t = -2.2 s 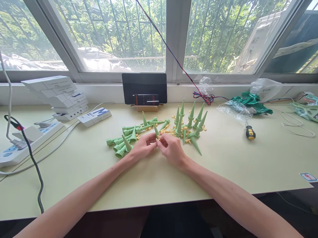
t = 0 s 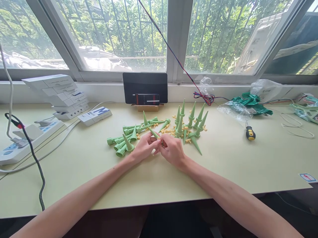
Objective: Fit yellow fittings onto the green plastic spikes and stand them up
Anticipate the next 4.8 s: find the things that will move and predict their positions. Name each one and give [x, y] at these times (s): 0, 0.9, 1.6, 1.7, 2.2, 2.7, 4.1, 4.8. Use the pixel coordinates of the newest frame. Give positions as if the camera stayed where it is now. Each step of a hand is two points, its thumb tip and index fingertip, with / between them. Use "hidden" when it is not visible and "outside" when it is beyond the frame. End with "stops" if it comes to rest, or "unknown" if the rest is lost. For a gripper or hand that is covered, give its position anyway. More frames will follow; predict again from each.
left hand: [163, 140]/[161, 139] [162, 141]/[161, 139] [162, 140]/[161, 139] [163, 139]/[161, 138] [160, 136]/[163, 134] [155, 131]/[161, 134] [160, 137]/[159, 134] [159, 140]/[159, 135]
right hand: [160, 142]/[161, 146] [160, 141]/[158, 144] [160, 141]/[160, 146] [160, 141]/[161, 145] [160, 138]/[161, 141] [159, 139]/[161, 143] [163, 141]/[161, 145] [167, 141]/[167, 143]

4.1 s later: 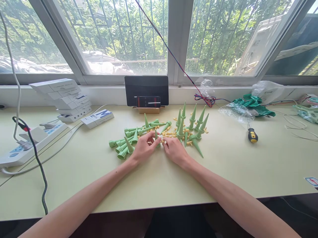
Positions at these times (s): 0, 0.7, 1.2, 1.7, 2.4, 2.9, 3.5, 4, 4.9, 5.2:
green plastic spike: [157, 138] [155, 137] [154, 138] [153, 137] [152, 138] [153, 137] [153, 138] [153, 152] stops
yellow valve fitting: [162, 140] [160, 140] [160, 140] [159, 138] [159, 138] [159, 138] [159, 139] [158, 150] stops
left hand: [161, 139]/[161, 136] [160, 142]/[161, 137] [160, 141]/[160, 137] [158, 140]/[159, 136] [158, 141]/[157, 133] [155, 140]/[153, 132] [157, 136]/[153, 133] [158, 135]/[155, 132] [157, 134]/[158, 136] [160, 136]/[161, 140]
right hand: [165, 143]/[163, 147] [168, 144]/[168, 145] [173, 142]/[171, 142] [166, 140]/[163, 137] [166, 138]/[161, 132] [164, 141]/[160, 137] [166, 143]/[161, 139] [168, 143]/[163, 138] [164, 137]/[161, 134] [163, 136]/[161, 134]

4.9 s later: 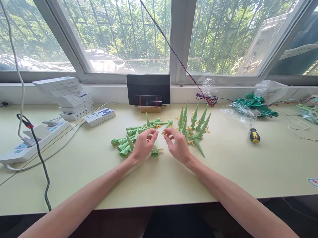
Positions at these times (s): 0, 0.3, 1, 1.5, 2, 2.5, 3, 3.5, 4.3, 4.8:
green plastic spike: [155, 150] [155, 150] [155, 150] [155, 150] [155, 150] [155, 150] [156, 153] [160, 150] [158, 142] [157, 140]
yellow valve fitting: [160, 149] [160, 149] [160, 149] [160, 149] [160, 149] [160, 149] [162, 150] [165, 148] [162, 139] [162, 139]
left hand: [159, 133]/[159, 135] [161, 135]/[163, 139] [160, 136]/[159, 142] [160, 136]/[160, 142] [161, 136]/[160, 142] [162, 138]/[160, 142] [162, 137]/[160, 148] [163, 139]/[161, 149] [162, 138]/[162, 138] [159, 137]/[161, 135]
right hand: [166, 136]/[162, 133] [165, 135]/[163, 132] [163, 138]/[160, 140] [163, 137]/[160, 140] [163, 138]/[161, 140] [166, 136]/[164, 140] stops

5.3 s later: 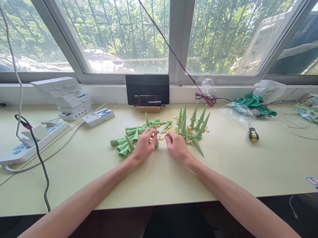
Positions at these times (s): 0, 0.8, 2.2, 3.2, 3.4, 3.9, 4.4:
green plastic spike: [156, 139] [155, 135] [157, 132] stops
left hand: [158, 136]/[162, 134] [157, 136]/[156, 126] [160, 136]/[160, 131] [160, 136]/[160, 136] stops

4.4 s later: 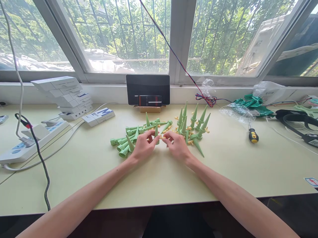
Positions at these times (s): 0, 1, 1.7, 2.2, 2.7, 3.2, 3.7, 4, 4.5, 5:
right hand: [163, 139]/[163, 140] [163, 138]/[163, 141] [164, 136]/[166, 145] [164, 134]/[166, 147] [161, 137]/[168, 147] [161, 139]/[164, 145] [163, 138]/[162, 141] [163, 138]/[164, 144] [163, 136]/[166, 146] [164, 135]/[167, 147]

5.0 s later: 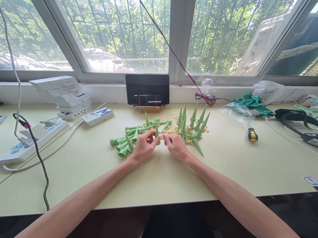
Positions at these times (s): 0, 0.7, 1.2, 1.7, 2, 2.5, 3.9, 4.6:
right hand: [164, 135]/[167, 146] [162, 138]/[163, 142] [163, 136]/[166, 145] [164, 135]/[167, 146] [162, 138]/[162, 141] [163, 139]/[164, 142] [162, 139]/[162, 140] [163, 140]/[164, 143]

